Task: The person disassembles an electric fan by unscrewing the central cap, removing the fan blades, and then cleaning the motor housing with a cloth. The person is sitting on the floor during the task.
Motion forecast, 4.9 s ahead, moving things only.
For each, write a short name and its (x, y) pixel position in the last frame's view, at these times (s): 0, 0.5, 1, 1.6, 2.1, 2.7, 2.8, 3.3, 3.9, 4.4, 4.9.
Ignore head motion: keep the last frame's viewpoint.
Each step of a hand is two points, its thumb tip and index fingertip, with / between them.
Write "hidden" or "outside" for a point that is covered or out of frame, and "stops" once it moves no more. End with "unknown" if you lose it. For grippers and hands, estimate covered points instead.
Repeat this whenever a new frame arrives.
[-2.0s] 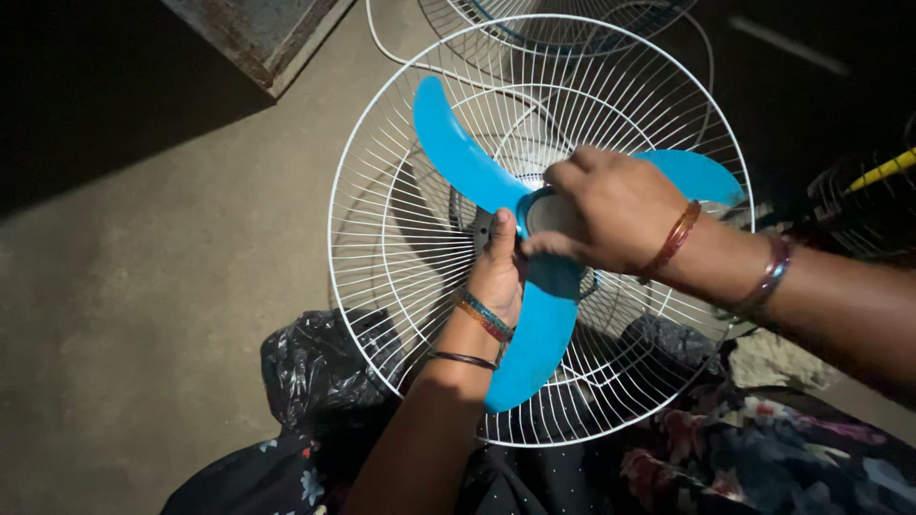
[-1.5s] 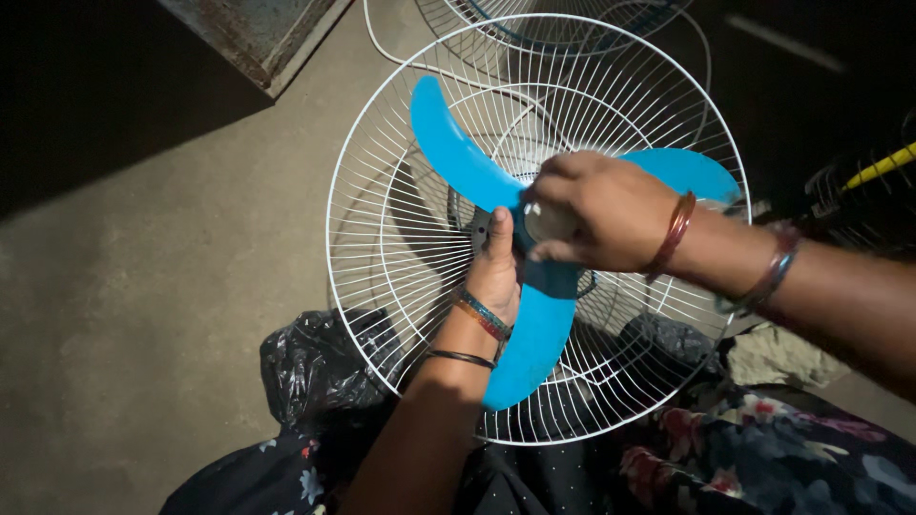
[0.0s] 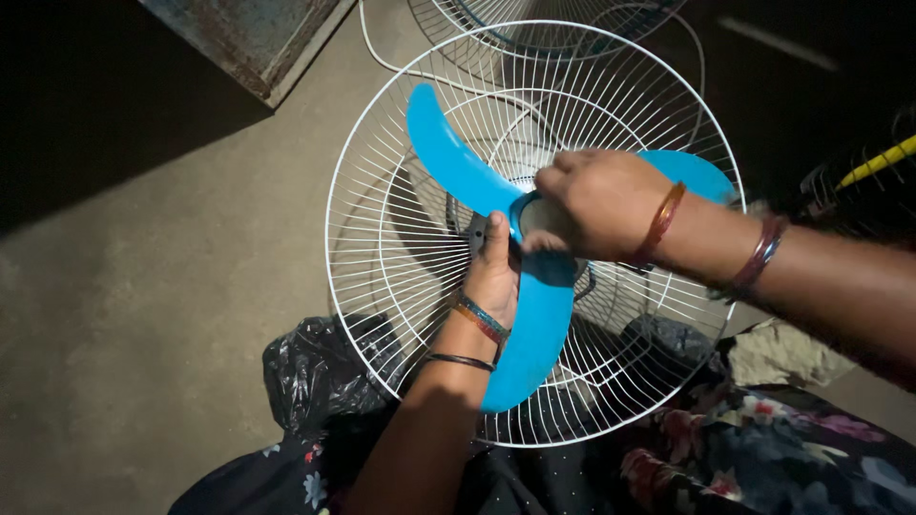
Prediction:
left hand: (492, 208)/(558, 241) (504, 191)/(524, 198) (508, 191)/(534, 213) (496, 204)/(523, 201) (498, 203)/(533, 211) (498, 205)/(537, 212) (498, 203)/(538, 211) (496, 202)/(531, 205) (496, 207)/(519, 198) (497, 207)/(523, 198) (497, 199)/(532, 212)
right hand: (535, 250)/(552, 190) (522, 238)/(556, 204) (570, 247)/(529, 231) (554, 255)/(521, 230) (559, 253)/(525, 233) (532, 247)/(553, 197) (534, 249)/(556, 200) (531, 262)/(549, 192) (534, 264)/(569, 195) (536, 246)/(565, 210) (539, 264)/(551, 202)

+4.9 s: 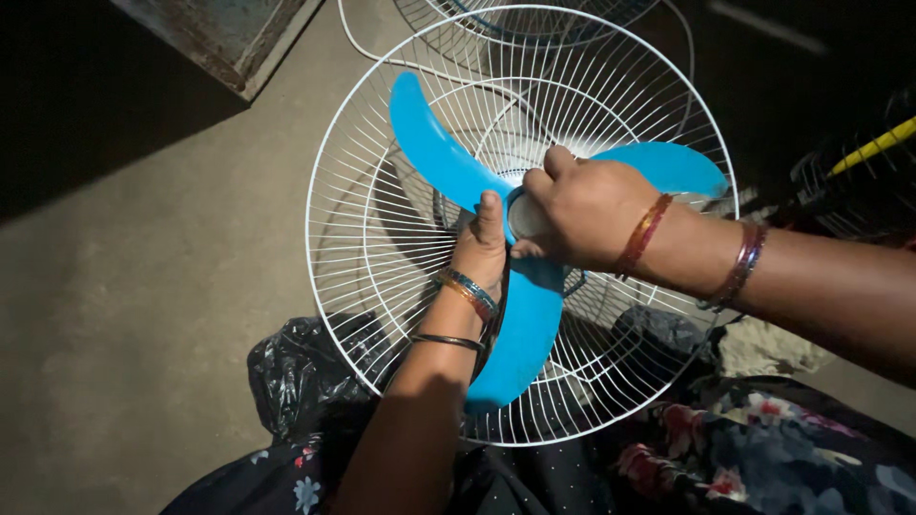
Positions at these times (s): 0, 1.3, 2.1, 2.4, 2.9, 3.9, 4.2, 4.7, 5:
left hand: (489, 190)/(525, 203) (495, 187)/(515, 212) (549, 249)/(543, 203) (568, 232)/(534, 200) (554, 256)/(563, 200) (534, 238)/(549, 205) (545, 246)/(537, 199) (524, 242)/(537, 203) (540, 252)/(565, 202)
right hand: (533, 256)/(544, 192) (553, 250)/(519, 205) (570, 216)/(542, 226) (571, 219)/(554, 231) (585, 203)/(533, 216) (587, 205)/(528, 217) (583, 207)/(526, 217) stops

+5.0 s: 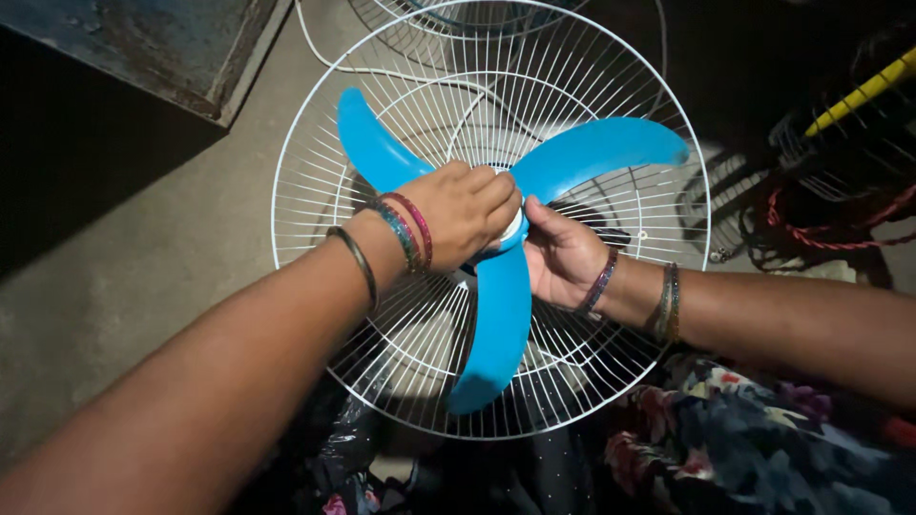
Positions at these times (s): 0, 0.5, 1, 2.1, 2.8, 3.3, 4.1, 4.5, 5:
left hand: (499, 249)/(518, 196) (525, 223)/(491, 187) (509, 227)/(519, 204) (506, 253)/(496, 191) (526, 208)/(477, 191) (496, 247)/(507, 201) (479, 257)/(505, 215) (479, 264)/(500, 215) (516, 238)/(494, 199)

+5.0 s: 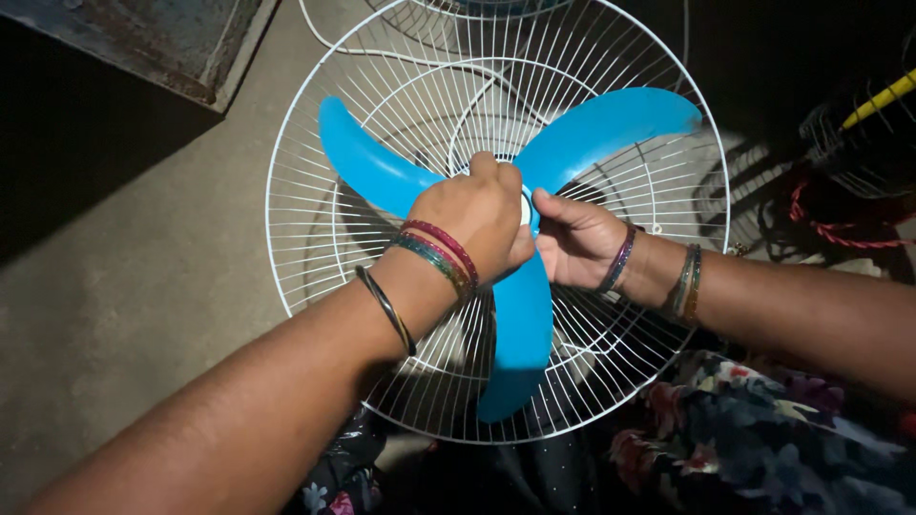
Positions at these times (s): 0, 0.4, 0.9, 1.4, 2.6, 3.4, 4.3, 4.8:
left hand: (520, 232)/(498, 192) (516, 251)/(507, 190) (537, 209)/(493, 182) (519, 250)/(521, 189) (526, 226)/(500, 185) (484, 250)/(500, 187) (478, 245)/(501, 197) (503, 225)/(497, 192)
right hand: (539, 187)/(489, 208) (543, 178)/(491, 200) (544, 177)/(509, 218) (538, 179)/(485, 201) stops

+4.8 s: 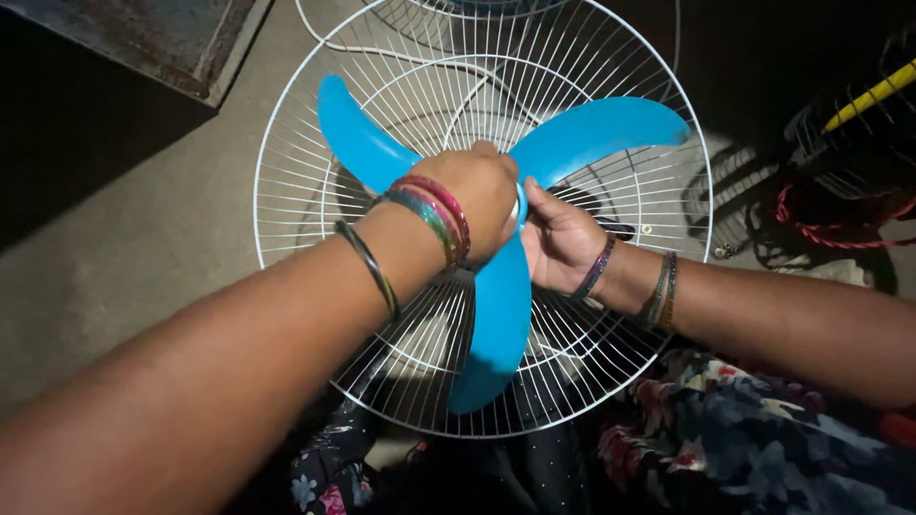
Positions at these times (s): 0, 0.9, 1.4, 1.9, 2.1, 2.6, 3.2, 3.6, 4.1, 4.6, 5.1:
white round fan cap: (492, 206) (494, 203) (486, 185) (479, 165) (499, 155) (506, 148) (509, 150) (504, 157) (495, 170) (498, 165) (503, 167)
blue three-blade fan propeller: (492, 209) (494, 205) (486, 188) (499, 156) (506, 153) (519, 144) (505, 157) (513, 156) (515, 163) stops
left hand: (501, 222)/(496, 188) (504, 238)/(486, 178) (435, 154)/(419, 184) (442, 149)/(470, 148) (453, 128)/(478, 130) (481, 126)/(492, 129) (392, 125)/(501, 120) (401, 135)/(491, 105) (403, 131)/(488, 114) stops
right hand: (533, 179)/(477, 200) (535, 177)/(482, 196) (532, 152)/(496, 198) (483, 208)/(489, 131) (489, 191)/(520, 134) (505, 179)/(517, 119) (491, 175)/(537, 123) (484, 162)/(520, 133) (503, 198)/(495, 149) (490, 201)/(501, 138) (522, 199)/(485, 134)

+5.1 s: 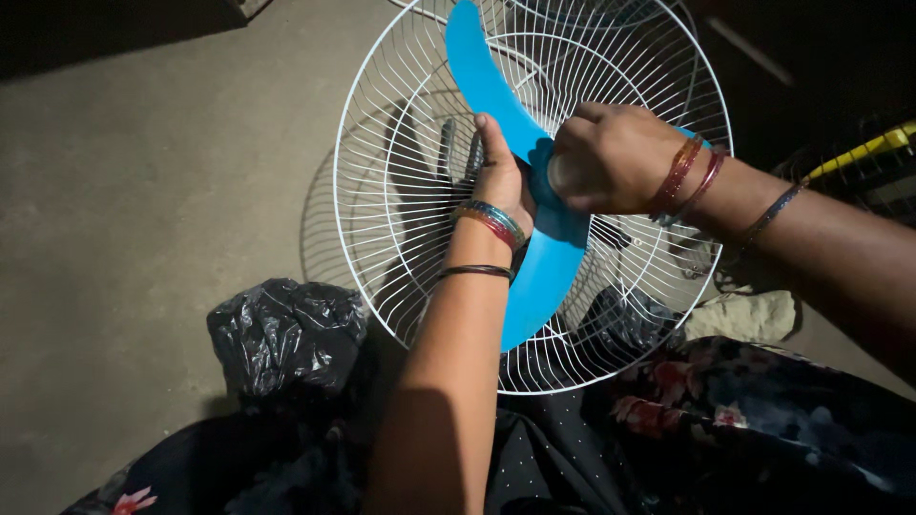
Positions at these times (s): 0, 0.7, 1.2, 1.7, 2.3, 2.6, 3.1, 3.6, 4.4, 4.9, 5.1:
left hand: (476, 116)/(546, 128) (478, 116)/(549, 122) (476, 115)/(546, 133) (477, 109)/(549, 128) (478, 118)/(549, 133) (477, 115)/(535, 133) (475, 115)/(540, 134) (478, 112)/(541, 130) (482, 107)/(552, 128) (562, 172)/(479, 133) (579, 210)/(565, 154)
right hand: (581, 206)/(561, 139) (559, 190)/(575, 175) (583, 211)/(550, 166) (542, 171)/(587, 147) (557, 184)/(586, 148) (567, 197)/(577, 147) (545, 217)/(586, 146) (576, 202)/(564, 148) (583, 211)/(553, 170) (618, 231)/(590, 140) (602, 210)/(590, 154)

